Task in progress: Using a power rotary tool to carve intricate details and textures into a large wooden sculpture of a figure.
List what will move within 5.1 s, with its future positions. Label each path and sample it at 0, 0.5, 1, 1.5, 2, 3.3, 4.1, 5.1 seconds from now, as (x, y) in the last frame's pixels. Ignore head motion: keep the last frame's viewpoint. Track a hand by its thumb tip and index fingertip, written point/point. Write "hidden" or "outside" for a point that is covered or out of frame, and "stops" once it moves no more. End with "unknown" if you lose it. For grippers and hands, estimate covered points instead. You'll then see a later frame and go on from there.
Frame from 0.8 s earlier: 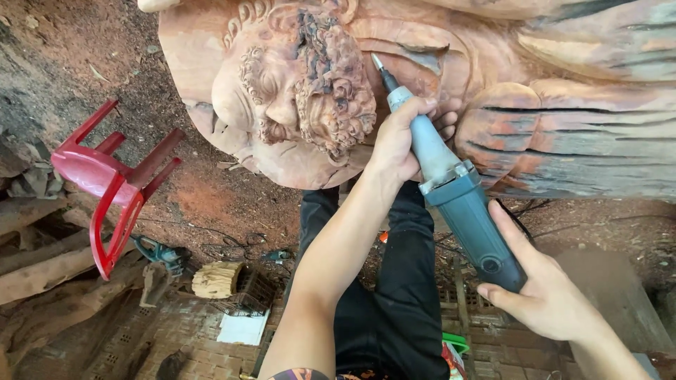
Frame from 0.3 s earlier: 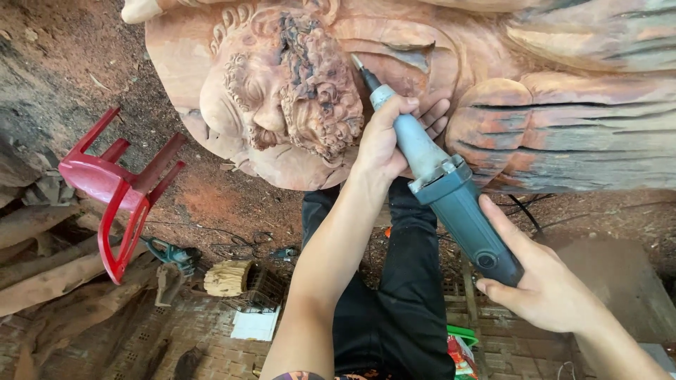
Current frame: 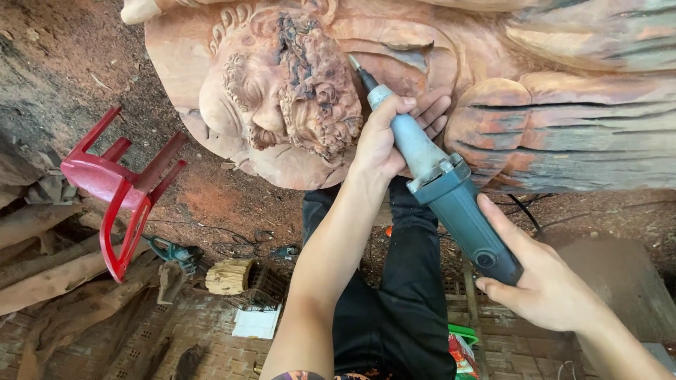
teal and silver rotary grinder: (439, 182) (441, 178) (441, 183) (453, 191) (461, 193) (458, 201) (449, 212) (439, 247)
left hand: (405, 105)/(418, 101) (404, 98)/(410, 94) (406, 98)/(412, 92) (421, 104)/(427, 97) (427, 108)/(434, 102) (441, 121)/(444, 116) (445, 136)/(450, 130) (452, 183)/(456, 177)
right hand: (490, 291)/(482, 200) (496, 293)/(485, 198) (501, 301)/(487, 201) (503, 307)/(495, 212) (507, 312)/(499, 218) (488, 311)/(491, 228) (464, 308)/(474, 239) (440, 328)/(456, 267)

